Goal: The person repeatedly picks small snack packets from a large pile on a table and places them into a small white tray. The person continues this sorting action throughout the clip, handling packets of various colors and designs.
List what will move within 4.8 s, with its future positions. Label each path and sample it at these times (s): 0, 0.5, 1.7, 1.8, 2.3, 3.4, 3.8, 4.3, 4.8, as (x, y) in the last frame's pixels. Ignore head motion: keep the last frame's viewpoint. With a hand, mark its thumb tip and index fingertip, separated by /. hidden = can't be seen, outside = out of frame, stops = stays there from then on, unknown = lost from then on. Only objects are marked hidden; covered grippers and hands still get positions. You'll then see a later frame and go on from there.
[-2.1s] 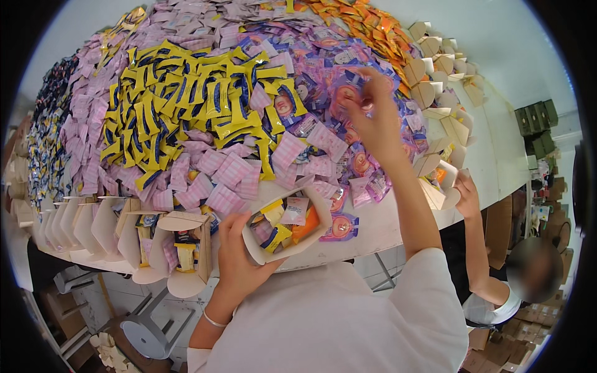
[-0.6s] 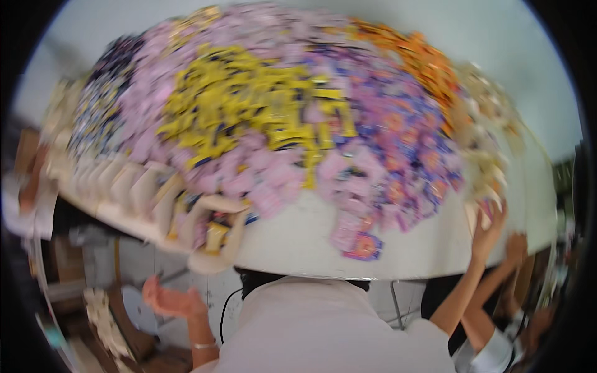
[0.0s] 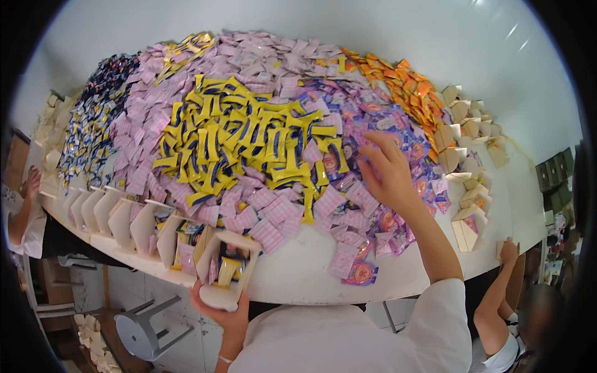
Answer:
white cardboard snack box: (227, 266) (327, 270) (326, 265) (327, 264) (323, 265) (325, 266) (311, 273) (307, 271) (351, 276)
bunch of assorted snack packets: hidden hidden (309, 77) (376, 76) (397, 95) (389, 67) (339, 249) (314, 274) (341, 279)
left hand: (251, 298)/(192, 291) (300, 295)/(304, 256) (300, 289)/(300, 254) (305, 288)/(301, 250) (300, 292)/(298, 252) (299, 290)/(298, 253) (295, 293)/(291, 252) (300, 292)/(283, 246) (310, 309)/(299, 270)
right hand: (367, 161)/(366, 147) (325, 74)/(327, 67) (307, 82)/(298, 73) (367, 68)/(365, 65) (388, 100)/(396, 98) (394, 66)/(394, 67) (352, 258)/(346, 232) (320, 297)/(318, 262) (365, 309)/(363, 298)

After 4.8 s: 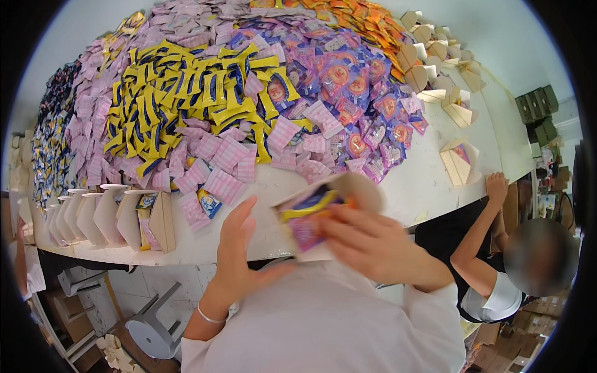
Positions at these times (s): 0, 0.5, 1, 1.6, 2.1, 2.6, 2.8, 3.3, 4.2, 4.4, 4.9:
white cardboard snack box: (322, 213) (446, 164) (455, 156) stops
white cardboard snack box: (149, 220) (149, 220) (178, 252) (280, 212) (281, 209) (280, 217) (277, 221) (279, 217) (282, 211) (276, 209) (268, 203)
bunch of assorted snack packets: hidden hidden hidden (213, 12) (165, 66) (380, 13) (352, 12) (337, 20) outside (283, 160) (259, 196)
left hand: (287, 260)/(254, 215) (179, 256)/(130, 264) (204, 277)/(150, 265) (265, 244)/(256, 200) (263, 244)/(251, 205) (265, 248)/(244, 206) (265, 248)/(242, 206) (266, 249)/(242, 209) (264, 239)/(244, 196) (263, 236)/(241, 193) (267, 232)/(236, 185)
right hand: (349, 251)/(344, 237) (447, 165)/(451, 153) (304, 56)/(296, 39) (210, 13)/(207, 10) (168, 72)/(169, 63) (366, 8)/(368, 9) (343, 14)/(348, 16) (331, 18)/(333, 21) (253, 4)/outside (287, 158)/(260, 142) (283, 233)/(276, 211)

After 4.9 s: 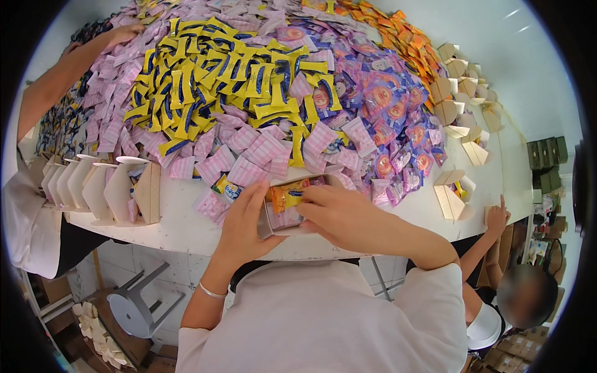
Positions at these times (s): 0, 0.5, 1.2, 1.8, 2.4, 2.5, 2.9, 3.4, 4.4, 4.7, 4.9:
white cardboard snack box: (292, 203) (355, 230) (456, 186) (456, 177) (456, 177) (456, 177) (456, 177) (456, 177) hidden hidden hidden
white cardboard snack box: (133, 191) (133, 191) (134, 191) (303, 211) (301, 213) (301, 211) (299, 217) (294, 218) (294, 206) (280, 208) (286, 205)
bunch of assorted snack packets: (289, 196) (349, 224) (466, 185) hidden hidden hidden hidden hidden hidden hidden hidden
bunch of assorted snack packets: hidden hidden hidden (231, 8) (203, 19) (198, 22) (337, 1) (340, 13) (331, 115) (281, 212) (284, 205)
left hand: (285, 232)/(268, 181) (314, 264)/(303, 218) (160, 213)/(117, 214) (286, 252)/(280, 210) (283, 251)/(276, 206) (283, 251)/(271, 203) (279, 252)/(269, 205) (278, 249)/(264, 212) (280, 239)/(260, 190) (282, 235)/(252, 181) (284, 234)/(256, 180)
right hand: (306, 236)/(304, 213) (383, 254)/(387, 249) (464, 177)/(474, 163) (242, 18)/(233, 14) (207, 36)/(216, 30) (196, 36)/(203, 29) (326, 2)/(337, 4) (342, 12)/(349, 13) (351, 131)/(322, 105) (301, 236)/(273, 197) (306, 233)/(298, 206)

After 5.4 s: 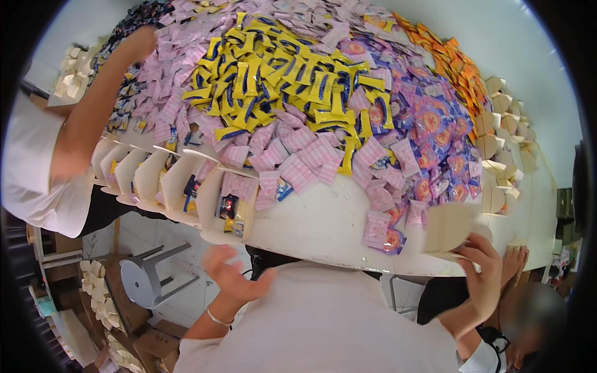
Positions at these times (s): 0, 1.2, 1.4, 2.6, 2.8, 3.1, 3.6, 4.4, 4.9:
white cardboard snack box: (452, 228) (486, 235) stops
white cardboard snack box: (229, 203) (351, 222) (351, 215) (341, 225) (340, 223) (338, 224) (340, 226) (336, 216) (335, 216)
bunch of assorted snack packets: hidden hidden (300, 18) (452, 71) (447, 74) (462, 68) (426, 122) (436, 158) (335, 223)
left hand: (275, 269)/(239, 259) (331, 244)/(337, 203) (327, 235)/(332, 197) (320, 248)/(316, 209) (317, 249)/(311, 209) (320, 248)/(315, 212) (318, 240)/(321, 209) (329, 240)/(312, 199) (334, 239)/(319, 195)
right hand: (457, 259)/(458, 249) (296, 21)/(292, 11) (298, 22)/(299, 14) (447, 71)/(451, 65) (445, 76)/(450, 77) (461, 62)/(461, 68) (428, 136)/(428, 120) (420, 163)/(424, 155) (341, 266)/(347, 230)

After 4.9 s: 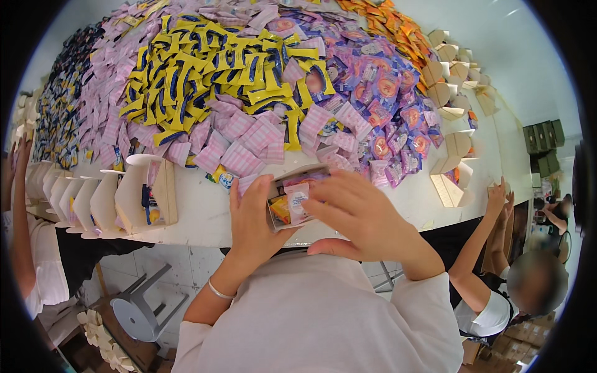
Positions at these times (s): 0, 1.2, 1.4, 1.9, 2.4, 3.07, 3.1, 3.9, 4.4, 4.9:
white cardboard snack box: (297, 198) (448, 173) stops
white cardboard snack box: (146, 194) (163, 218) (228, 243) (291, 187) (302, 197) (298, 197) (299, 197) (294, 195) (297, 194) (299, 194)
bunch of assorted snack packets: hidden hidden hidden hidden (240, 12) (219, 55) (219, 49) (376, 39) (364, 18) (372, 11)
loose pink and purple snack packets: hidden (328, 203) (303, 151) hidden hidden hidden hidden hidden hidden hidden
left hand: (300, 221)/(271, 179) (186, 244)/(129, 245) (237, 274)/(186, 251) (269, 225)/(269, 175) (278, 236)/(279, 186) (275, 233)/(273, 186) (275, 233)/(272, 185) (276, 241)/(267, 189) (278, 237)/(267, 189) (278, 231)/(271, 182)
right hand: (312, 248)/(308, 207) (329, 219)/(328, 177) (301, 171)/(297, 131) (359, 93)/(358, 77) (237, 15)/(242, 8) (227, 66)/(218, 60) (223, 60)/(216, 54) (376, 44)/(375, 38) (362, 10)/(371, 19) (368, 13)/(359, 14)

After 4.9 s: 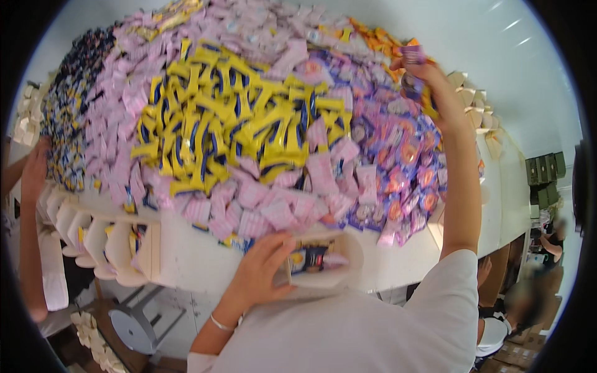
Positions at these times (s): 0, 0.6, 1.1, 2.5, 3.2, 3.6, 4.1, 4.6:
white cardboard snack box: (319, 259) (316, 259) (440, 248) hidden hidden hidden hidden hidden
white cardboard snack box: (134, 250) (134, 250) (134, 250) (334, 254) (327, 252) (327, 249) (329, 251) (334, 253)
bunch of assorted snack packets: (413, 73) (314, 260) hidden hidden hidden hidden hidden hidden
bunch of assorted snack packets: hidden hidden hidden (242, 67) (352, 33) (346, 4) (337, 51) (376, 40)
left hand: (293, 283)/(293, 244) (304, 279)/(298, 249) (193, 294)/(149, 305) (304, 282)/(308, 251) (299, 286)/(300, 251) (298, 288)/(295, 253) (301, 284)/(298, 250) (303, 276)/(303, 240)
right hand: (410, 76)/(398, 71) (333, 291)/(332, 275) (442, 263)/(447, 257) (243, 68)/(251, 58) (342, 35)/(345, 29) (333, 8)/(341, 8) (337, 61)/(336, 50) (379, 39)/(380, 47)

